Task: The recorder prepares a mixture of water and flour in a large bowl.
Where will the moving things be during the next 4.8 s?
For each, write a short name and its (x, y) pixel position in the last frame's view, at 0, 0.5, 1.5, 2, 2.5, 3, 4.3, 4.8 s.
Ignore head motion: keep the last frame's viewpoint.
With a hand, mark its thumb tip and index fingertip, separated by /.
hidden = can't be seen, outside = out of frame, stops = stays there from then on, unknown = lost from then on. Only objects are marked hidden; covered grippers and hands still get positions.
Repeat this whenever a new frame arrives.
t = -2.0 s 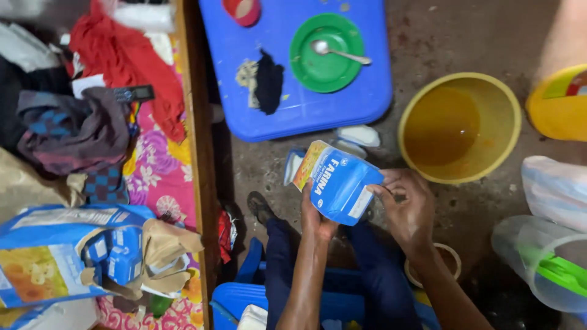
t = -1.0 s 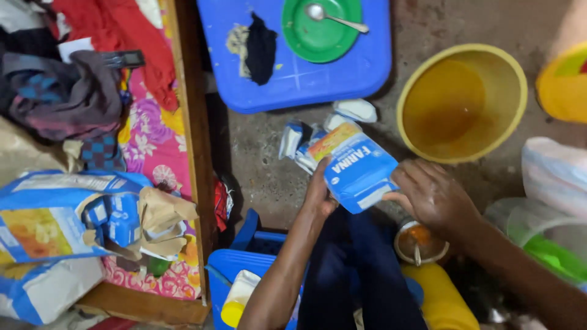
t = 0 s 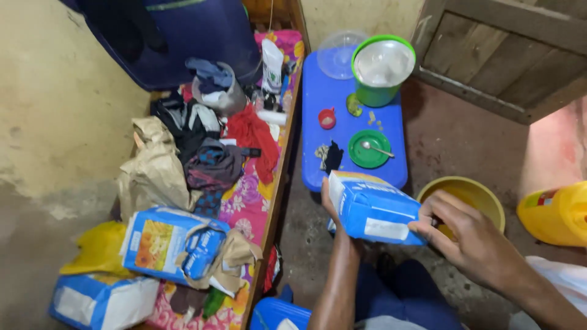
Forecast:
blue Farina flour bag: (374, 209) (376, 226) (374, 236) (375, 237) (373, 237) (372, 234) (369, 241) (363, 240)
left hand: (324, 182)/(345, 174) (332, 191)/(354, 189) (331, 205)/(353, 199) (332, 207)/(354, 202) (331, 206)/(351, 201) (328, 205)/(348, 200) (331, 207)/(353, 205) (339, 215)/(358, 211)
right hand: (411, 231)/(423, 219) (402, 247)/(418, 235) (399, 253)/(402, 238) (400, 255)/(405, 243) (400, 258)/(405, 246) (406, 254)/(406, 242) (380, 252)/(387, 244) (372, 275)/(372, 262)

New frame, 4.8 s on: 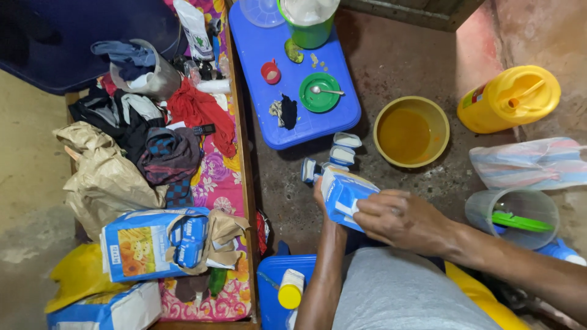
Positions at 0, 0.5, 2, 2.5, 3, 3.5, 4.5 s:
blue Farina flour bag: (349, 197) (348, 193) (414, 180) (450, 151) (483, 137) (451, 135) (409, 144)
left hand: (320, 179)/(337, 169) (320, 180)/(338, 170) (368, 165)/(385, 156) (389, 163)/(403, 152) (452, 182)/(456, 151) (437, 168)/(431, 146) (409, 151)/(405, 152)
right hand: (364, 229)/(362, 216) (363, 218)/(360, 202) (460, 220)/(433, 201) (532, 173)/(515, 168) (549, 126)/(530, 116) (462, 103)/(449, 91) (414, 148)/(409, 147)

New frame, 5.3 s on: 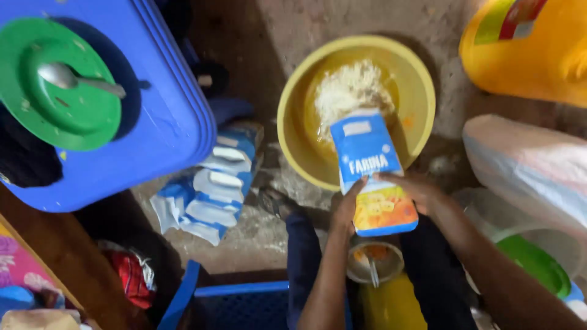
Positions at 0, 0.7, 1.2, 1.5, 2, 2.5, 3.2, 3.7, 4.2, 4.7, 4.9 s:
blue Farina flour bag: (371, 174) (375, 177) (375, 185) (374, 191) (361, 188) (277, 243) (189, 266) stops
blue Farina flour bag: (231, 149) (231, 149) (231, 149) (231, 149) (231, 149) (231, 149) (231, 149) (233, 156) (327, 237) (377, 182) (382, 174)
left hand: (364, 177)/(368, 177) (364, 182)/(364, 176) (364, 189)/(362, 181) (364, 194)/(364, 188) (342, 220)/(340, 212) (257, 279)/(257, 270) (222, 258)/(225, 260) (255, 230)/(258, 226) (295, 223)/(320, 212) (343, 183)/(375, 178) (348, 176)/(377, 168)
right hand: (377, 175)/(372, 175) (379, 175)/(375, 170) (380, 182)/(378, 178) (381, 189)/(377, 187) (372, 201)/(368, 194) (290, 238)/(285, 225) (220, 180)/(213, 165) (242, 188)/(245, 185) (340, 224)/(335, 222) (381, 181)/(389, 147) (388, 160)/(394, 136)

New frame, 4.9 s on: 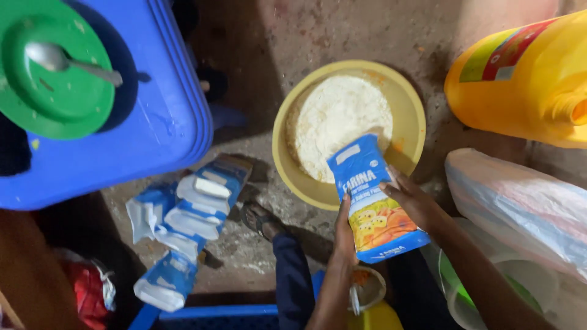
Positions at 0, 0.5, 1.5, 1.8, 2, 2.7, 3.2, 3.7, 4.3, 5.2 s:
blue Farina flour bag: (374, 199) (375, 203) (379, 176) (365, 210) (359, 212) (359, 206) (365, 196) (357, 186) (380, 130) (78, 250)
left hand: (346, 198)/(371, 193) (347, 201)/(375, 192) (347, 189)/(365, 179) (310, 211)/(340, 195) (306, 206)/(335, 192) (302, 207)/(333, 187) (332, 209)/(342, 199) (331, 206)/(330, 195) (314, 213)/(329, 202) (283, 219)/(305, 201)
right hand: (382, 188)/(386, 167) (378, 181)/(379, 170) (386, 182)/(387, 168) (382, 188)/(383, 173) (375, 207)/(377, 191) (366, 209)/(371, 191) (363, 227)/(366, 197) (367, 249)/(380, 223) (402, 220)/(405, 222) (110, 303)/(113, 291)

